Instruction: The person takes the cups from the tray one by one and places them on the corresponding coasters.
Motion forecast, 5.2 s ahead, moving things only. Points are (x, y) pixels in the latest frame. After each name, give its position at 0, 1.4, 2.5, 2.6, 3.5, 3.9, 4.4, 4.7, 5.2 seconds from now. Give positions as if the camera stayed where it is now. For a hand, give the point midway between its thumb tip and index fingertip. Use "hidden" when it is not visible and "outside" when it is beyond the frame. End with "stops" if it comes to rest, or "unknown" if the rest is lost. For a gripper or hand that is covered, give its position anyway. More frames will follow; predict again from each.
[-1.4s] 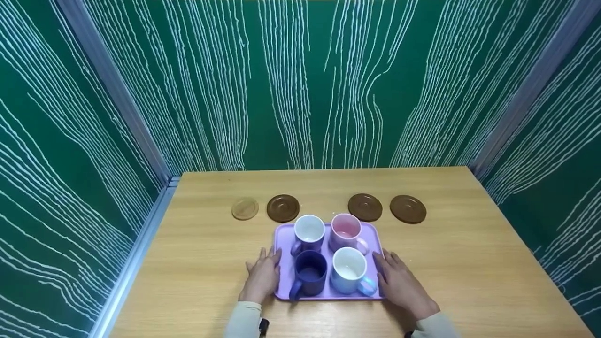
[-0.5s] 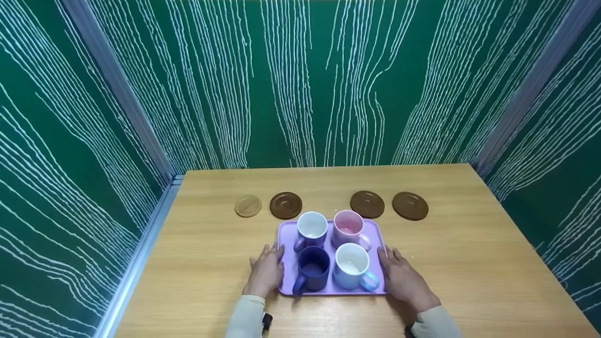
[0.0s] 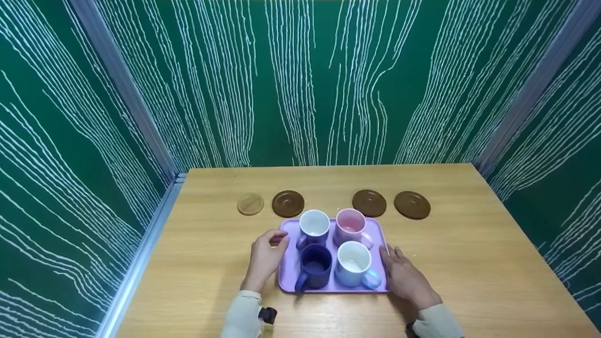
purple mug with white inside: (315, 228) (315, 228) (313, 227) (312, 226) (270, 197) (248, 184) (246, 184) (245, 187) (246, 189)
left hand: (300, 235) (315, 241) (314, 239) (313, 239) (278, 211) (259, 197) stops

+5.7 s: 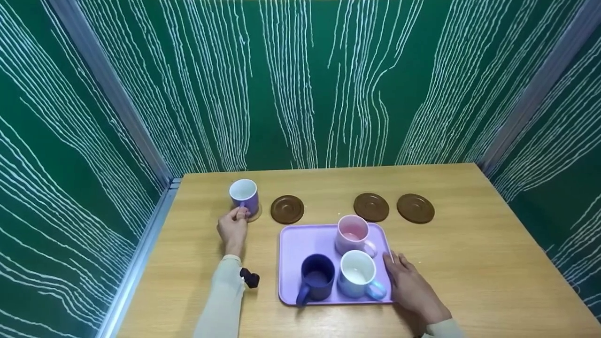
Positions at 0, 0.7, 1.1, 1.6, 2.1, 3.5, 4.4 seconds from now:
left hand: (259, 207) (259, 208) (260, 208) (259, 207) (258, 206) (302, 261) (319, 295)

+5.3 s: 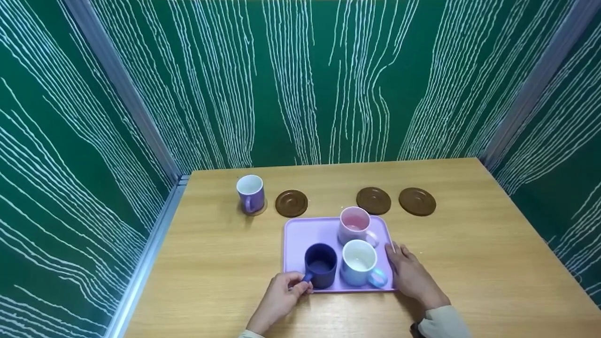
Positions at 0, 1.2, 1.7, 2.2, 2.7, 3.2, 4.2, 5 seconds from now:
dark blue mug: (320, 265) (295, 201) (288, 183) (287, 187) (288, 190) stops
left hand: (322, 283) (305, 219) (300, 197) (301, 200) (303, 202) (306, 205) (301, 200) (293, 197)

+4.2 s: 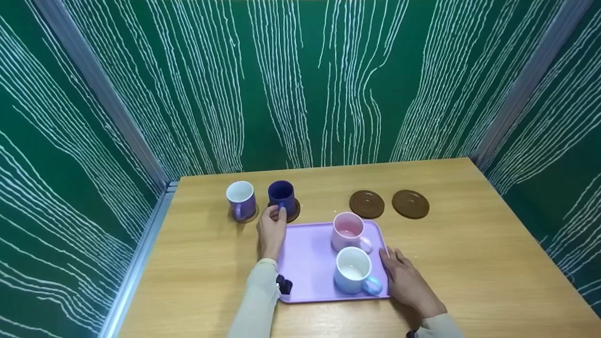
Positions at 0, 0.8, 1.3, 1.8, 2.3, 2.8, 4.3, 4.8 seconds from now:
left hand: (293, 206) (284, 204) (297, 231) (298, 256) (295, 261) stops
right hand: (395, 257) (394, 257) (394, 256) (394, 256) (394, 256) (393, 257) (381, 238) (375, 241)

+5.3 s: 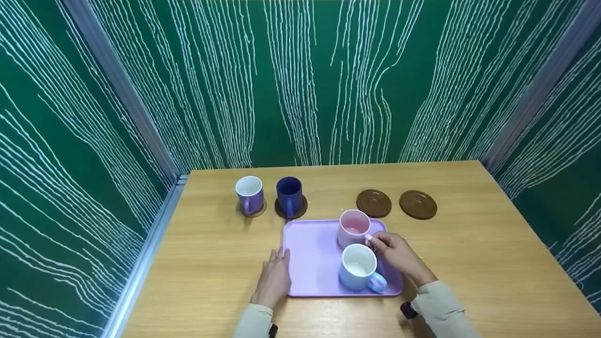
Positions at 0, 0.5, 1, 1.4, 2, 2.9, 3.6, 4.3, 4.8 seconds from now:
pink mug: (353, 228) (354, 229) (363, 220) (377, 196) (382, 186) (376, 191) stops
right hand: (379, 241) (381, 242) (391, 233) (398, 211) (395, 200) (388, 204) (390, 202) (407, 222) (396, 255)

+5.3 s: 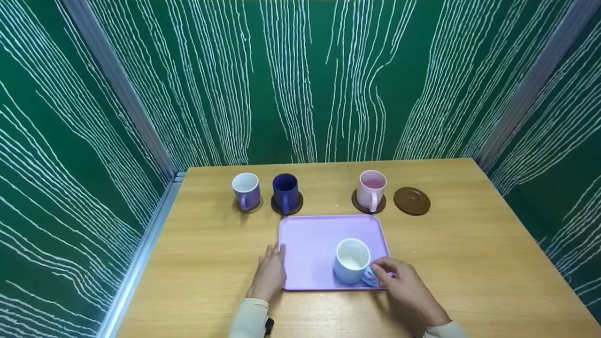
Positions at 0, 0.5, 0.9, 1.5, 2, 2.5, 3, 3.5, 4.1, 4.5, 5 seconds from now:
light blue mug: (352, 261) (352, 260) (352, 260) (352, 260) (354, 255) (364, 240) (393, 211) (418, 186) (420, 180) (419, 186) (417, 190)
right hand: (381, 264) (380, 273) (380, 274) (381, 275) (383, 269) (392, 255) (416, 228) (437, 201) (436, 193) (435, 197) (432, 201)

